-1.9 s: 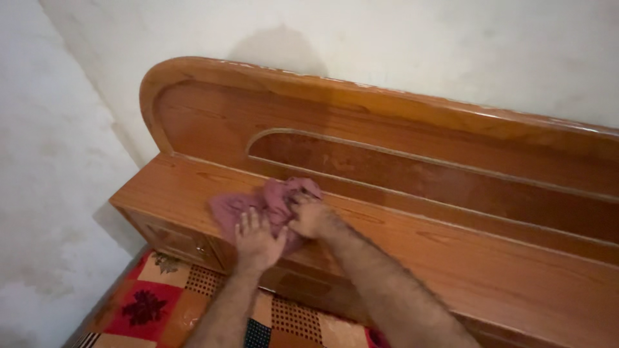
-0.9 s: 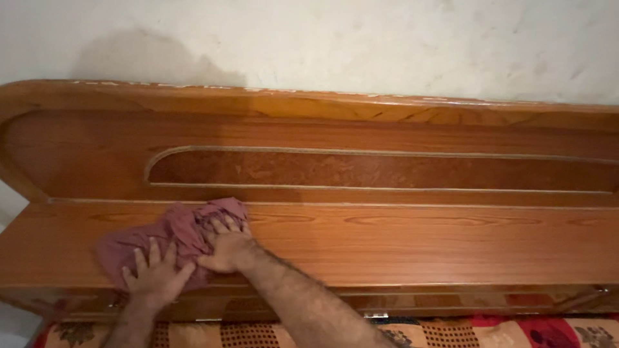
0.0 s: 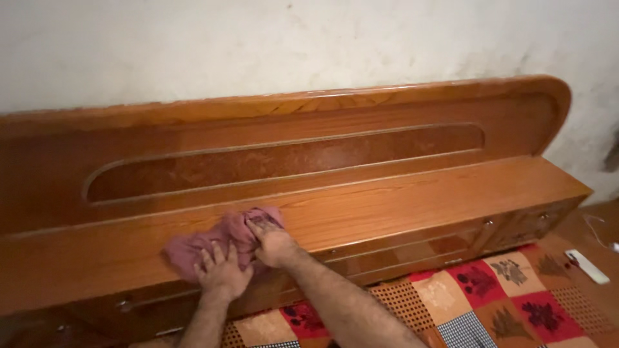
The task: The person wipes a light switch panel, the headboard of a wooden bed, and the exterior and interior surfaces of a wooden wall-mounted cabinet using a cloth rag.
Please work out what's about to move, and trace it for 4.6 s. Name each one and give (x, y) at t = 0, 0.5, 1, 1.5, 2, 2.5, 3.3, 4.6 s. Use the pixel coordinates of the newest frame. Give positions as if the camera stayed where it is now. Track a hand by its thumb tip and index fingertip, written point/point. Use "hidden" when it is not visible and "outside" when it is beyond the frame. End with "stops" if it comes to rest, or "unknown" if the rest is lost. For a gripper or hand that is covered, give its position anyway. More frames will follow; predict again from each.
dusty pink cloth rag: (224, 243) (209, 229) (134, 162) (152, 108) (11, 115) outside (70, 176) (82, 232)
left hand: (253, 266)/(231, 242) (225, 253)/(202, 234) (146, 183)/(110, 172) (165, 126)/(131, 102) (52, 143)/outside outside (110, 191)/(96, 188) (57, 241)/(73, 222)
right hand: (256, 252)/(250, 218) (227, 241)/(231, 209) (154, 183)/(153, 161) (173, 129)/(165, 89) (46, 139)/(24, 98) outside (112, 188)/(76, 171) (117, 247)/(98, 230)

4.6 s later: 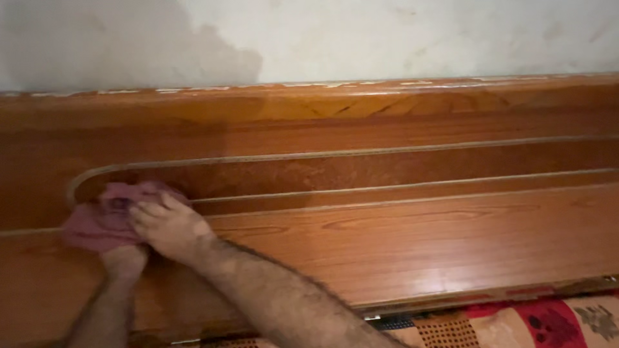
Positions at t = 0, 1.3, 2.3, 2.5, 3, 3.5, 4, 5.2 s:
dusty pink cloth rag: (118, 215) (106, 259) outside outside (130, 264) (190, 265) outside hidden
left hand: (94, 221)/(109, 200) (127, 279)/(102, 262) (8, 273)/outside (29, 283)/outside (184, 273)/(148, 263) (214, 294)/(203, 275) outside unknown
right hand: (155, 237)/(134, 217) (122, 277)/(139, 233) (19, 274)/(18, 247) (35, 281)/(25, 251) (165, 266)/(154, 223) (236, 270)/(226, 248) outside unknown

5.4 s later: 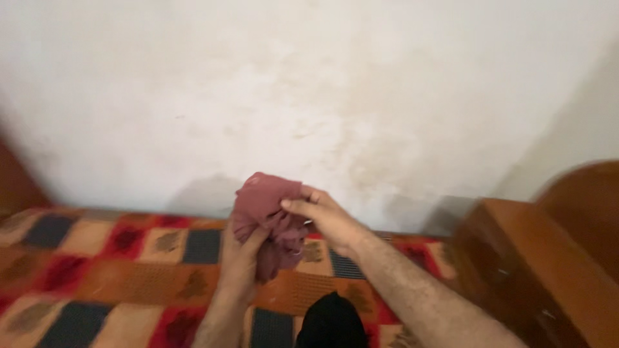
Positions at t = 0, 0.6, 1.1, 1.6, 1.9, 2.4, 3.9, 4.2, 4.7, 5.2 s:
dusty pink cloth rag: (270, 220) (34, 269) outside outside outside outside outside outside outside outside
left hand: (265, 224)/(257, 203) (16, 274)/outside outside outside outside outside outside outside outside outside
right hand: (283, 203)/(278, 200) (50, 227)/(40, 219) outside outside outside outside outside outside outside outside

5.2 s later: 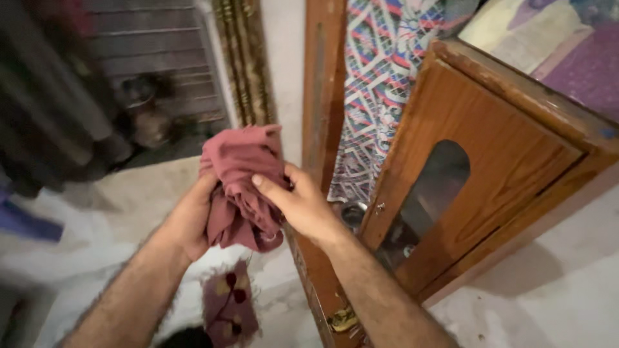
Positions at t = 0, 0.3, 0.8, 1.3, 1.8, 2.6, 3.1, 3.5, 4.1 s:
dusty pink cloth rag: (244, 186) (240, 115) (226, 89) (244, 128) (295, 142) (430, 166) (582, 80) (510, 98) (541, 196)
left hand: (221, 167)/(250, 168) (227, 105)/(254, 113) (217, 66)/(254, 76) (241, 116)/(265, 121) (290, 122)/(310, 126) (412, 139)/(436, 125) (510, 116)/(543, 114) (471, 126)/(494, 128) (490, 150)/(518, 128)
right hand: (257, 180)/(253, 170) (253, 122)/(260, 112) (230, 88)/(249, 86) (238, 119)/(253, 120) (309, 138)/(313, 141) (418, 187)/(468, 178) (539, 112)/(593, 73) (494, 118)/(519, 99) (527, 200)/(583, 193)

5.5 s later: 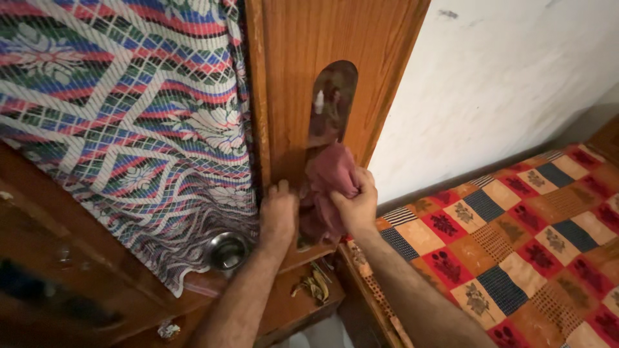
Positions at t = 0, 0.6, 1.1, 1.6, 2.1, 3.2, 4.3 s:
dusty pink cloth rag: (329, 189) (377, 199) (409, 193) (300, 171) (473, 68) (470, 66) (351, 105)
wooden cabinet door with arched window: (327, 133) (363, 137) (374, 137) (374, 137) (372, 193) (392, 192) (390, 163)
left hand: (288, 202)/(288, 198) (335, 241)/(331, 233) (362, 235)/(338, 186) (311, 148)/(262, 102) (475, 87)/(487, 4) (484, 89)/(489, 33) (338, 104)/(322, 84)
right hand: (335, 191)/(344, 172) (380, 203)/(393, 190) (404, 198)/(422, 177) (433, 160)/(443, 125) (399, 133)/(408, 96) (427, 123)/(442, 82) (424, 130)/(433, 99)

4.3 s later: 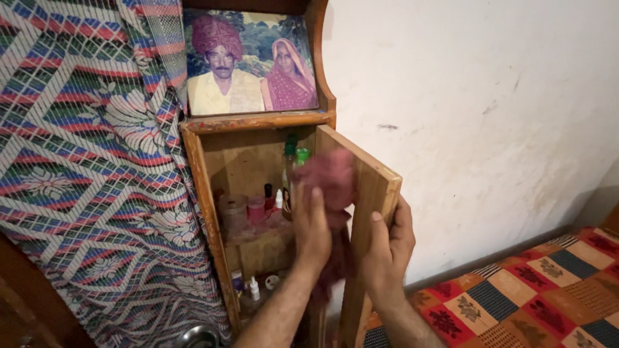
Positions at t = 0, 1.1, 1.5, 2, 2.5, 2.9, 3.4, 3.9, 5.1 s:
dusty pink cloth rag: (327, 193) (300, 261) (284, 333) (284, 298) outside outside (266, 289) (242, 257) (237, 222)
wooden cabinet door with arched window: (358, 242) (349, 237) (324, 247) (325, 245) (312, 239) (299, 244) (290, 240) (295, 228) (295, 228)
left hand: (314, 194)/(303, 178) (318, 259)/(323, 246) (305, 328)/(307, 324) (288, 293)/(296, 277) outside outside (276, 296)/(279, 286) (209, 268)/(192, 253) (209, 244)/(219, 223)
right hand: (379, 213)/(384, 187) (329, 268)/(332, 236) (309, 317)/(312, 287) (301, 318)/(304, 281) outside/(292, 324) outside/(294, 321) (288, 314)/(298, 283) (263, 260)/(258, 250) (259, 241)/(240, 233)

